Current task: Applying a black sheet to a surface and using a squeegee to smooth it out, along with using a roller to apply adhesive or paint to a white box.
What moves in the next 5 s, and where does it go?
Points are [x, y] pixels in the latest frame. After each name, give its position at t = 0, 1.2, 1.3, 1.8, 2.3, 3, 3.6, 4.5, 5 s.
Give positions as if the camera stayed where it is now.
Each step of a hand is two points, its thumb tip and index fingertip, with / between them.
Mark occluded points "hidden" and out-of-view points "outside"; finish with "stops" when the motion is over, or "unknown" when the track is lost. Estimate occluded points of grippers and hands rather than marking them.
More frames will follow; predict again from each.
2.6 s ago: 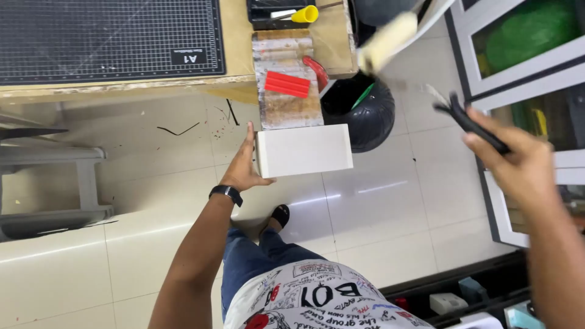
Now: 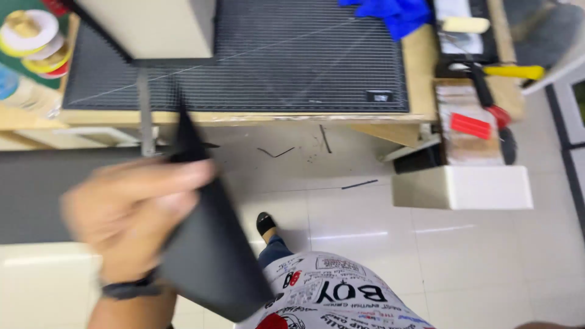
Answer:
long black sheet: [212, 233] outside outside outside outside [563, 150] [494, 166] [486, 168] [481, 167]
left hand: [164, 220]/[179, 200] [443, 242]/[446, 212] [445, 244]/[448, 213] [470, 225]/[470, 212] [528, 187]/[529, 176] [500, 146]/[489, 133] [442, 169]/[430, 159] [431, 172]/[412, 159] [428, 171]/[407, 159]
right hand: [530, 308]/[504, 229] outside outside outside outside outside [536, 171]/[534, 174] [530, 171]/[531, 178] [524, 172]/[526, 177]

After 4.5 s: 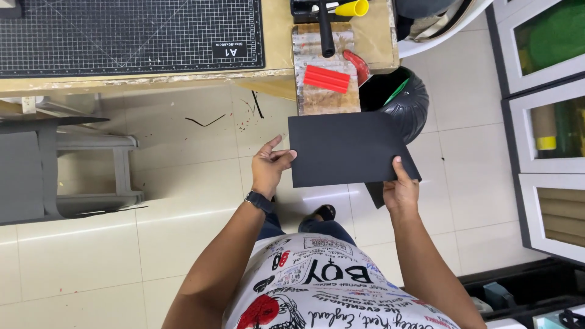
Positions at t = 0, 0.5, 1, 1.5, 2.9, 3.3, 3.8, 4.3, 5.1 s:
long black sheet: [352, 149] [351, 148] [348, 148] [348, 148] [341, 147] [341, 147] [341, 146] stops
left hand: [294, 153]/[281, 137] [293, 152]/[279, 136] [294, 152]/[280, 136] [291, 150]/[279, 135] [295, 127]/[280, 111] [295, 122]/[282, 100] [294, 122]/[280, 99] [295, 121]/[281, 99] [301, 176]/[278, 142]
right hand: [394, 155]/[397, 162] [393, 154]/[397, 159] [392, 155]/[392, 159] [391, 157]/[393, 159] [381, 160]/[382, 161] [379, 160]/[380, 162] [380, 159]/[380, 162] [379, 158]/[380, 163] [374, 160]/[376, 160]

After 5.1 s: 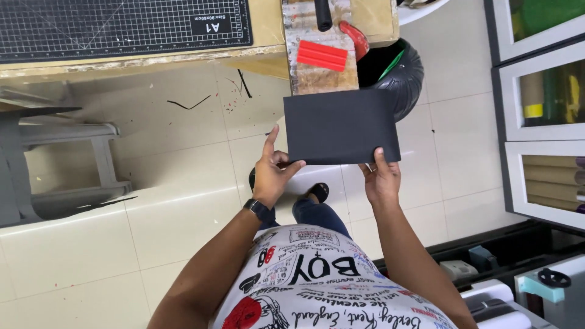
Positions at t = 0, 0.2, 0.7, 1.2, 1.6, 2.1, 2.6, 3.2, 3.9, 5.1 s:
left hand: [300, 165]/[273, 129] [299, 165]/[276, 130] [297, 110]/[270, 86] [293, 108]/[277, 85] [292, 109]/[279, 88] [291, 109]/[279, 89] [316, 120]/[311, 95] [339, 143]/[346, 126] [341, 140]/[348, 122] [355, 143]/[359, 118]
right hand: [378, 145]/[379, 145] [378, 145]/[379, 145] [408, 156]/[405, 173] [345, 120]/[349, 100] [350, 115]/[351, 101] [375, 88]/[376, 74] [374, 101]/[374, 91] [375, 99]/[375, 93] [374, 96]/[375, 92] [362, 72]/[380, 89]

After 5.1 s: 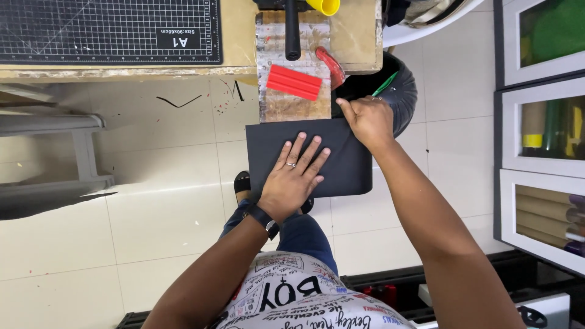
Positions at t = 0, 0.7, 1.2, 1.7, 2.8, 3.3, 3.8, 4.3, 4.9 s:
long black sheet: [313, 158] [297, 160] [286, 153] [296, 156] [310, 185] [308, 185] [298, 188] [289, 186] [294, 189]
left hand: [322, 178]/[329, 151] [259, 135]/[255, 141] [254, 131]/[251, 134] [264, 184]/[255, 184] [258, 180]/[255, 189] [257, 179]/[254, 188] [257, 156]/[249, 148] [261, 140]/[248, 127] [287, 166]/[281, 141]
right hand: [338, 101]/[357, 120] [329, 93]/[346, 109] [322, 80]/[340, 95] [384, 168]/[358, 175] [370, 180]/[370, 186] [370, 182]/[370, 187] [368, 183]/[367, 194] [367, 185]/[363, 197] [364, 185]/[359, 194]

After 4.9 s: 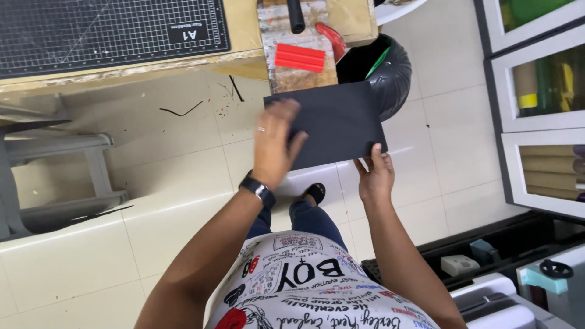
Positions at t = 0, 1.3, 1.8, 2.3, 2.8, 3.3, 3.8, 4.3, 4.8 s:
long black sheet: [327, 125] [331, 121] [301, 133] [306, 124] [293, 124] stops
red plastic squeegee: [300, 58] [300, 58] [294, 57] [296, 151] [284, 144] [278, 135] [296, 123] [356, 96] [374, 128]
left hand: [305, 135]/[298, 110] [328, 159]/[341, 135] [302, 165]/[285, 127] [281, 118]/[272, 121] [269, 163]/[261, 111] [282, 163]/[275, 114] [272, 171]/[261, 118] stops
right hand: [379, 144]/[375, 154] [419, 153]/[406, 163] [296, 66]/[295, 39] [298, 150]/[299, 143] [285, 143]/[287, 135] [290, 137]/[292, 116] [304, 128]/[313, 123] [346, 117]/[357, 101] [362, 142]/[368, 131]

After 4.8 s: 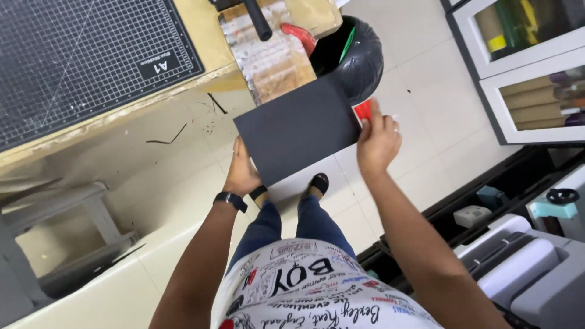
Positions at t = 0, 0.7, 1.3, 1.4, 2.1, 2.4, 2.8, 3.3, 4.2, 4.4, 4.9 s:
red plastic squeegee: [364, 111] [271, 140] [343, 88] [336, 119] [315, 100] [322, 121] [295, 117] [282, 122] [273, 156] [350, 119] [285, 167]
left hand: [273, 177]/[251, 131] [267, 175]/[247, 132] [266, 176]/[243, 129] [266, 176]/[244, 129] [267, 177]/[243, 132] [267, 177]/[243, 131] [267, 180]/[242, 133] [266, 183]/[239, 132] [282, 173]/[265, 132] [281, 175]/[265, 130] [288, 172]/[266, 129]
right hand: [356, 127]/[359, 115] [282, 145]/[288, 140] [342, 101]/[344, 80] [342, 125]/[338, 107] [323, 106]/[318, 97] [326, 119]/[322, 111] [300, 120]/[296, 114] [287, 124]/[283, 117] [286, 158]/[287, 140] [340, 136]/[351, 122] [302, 172]/[303, 157]

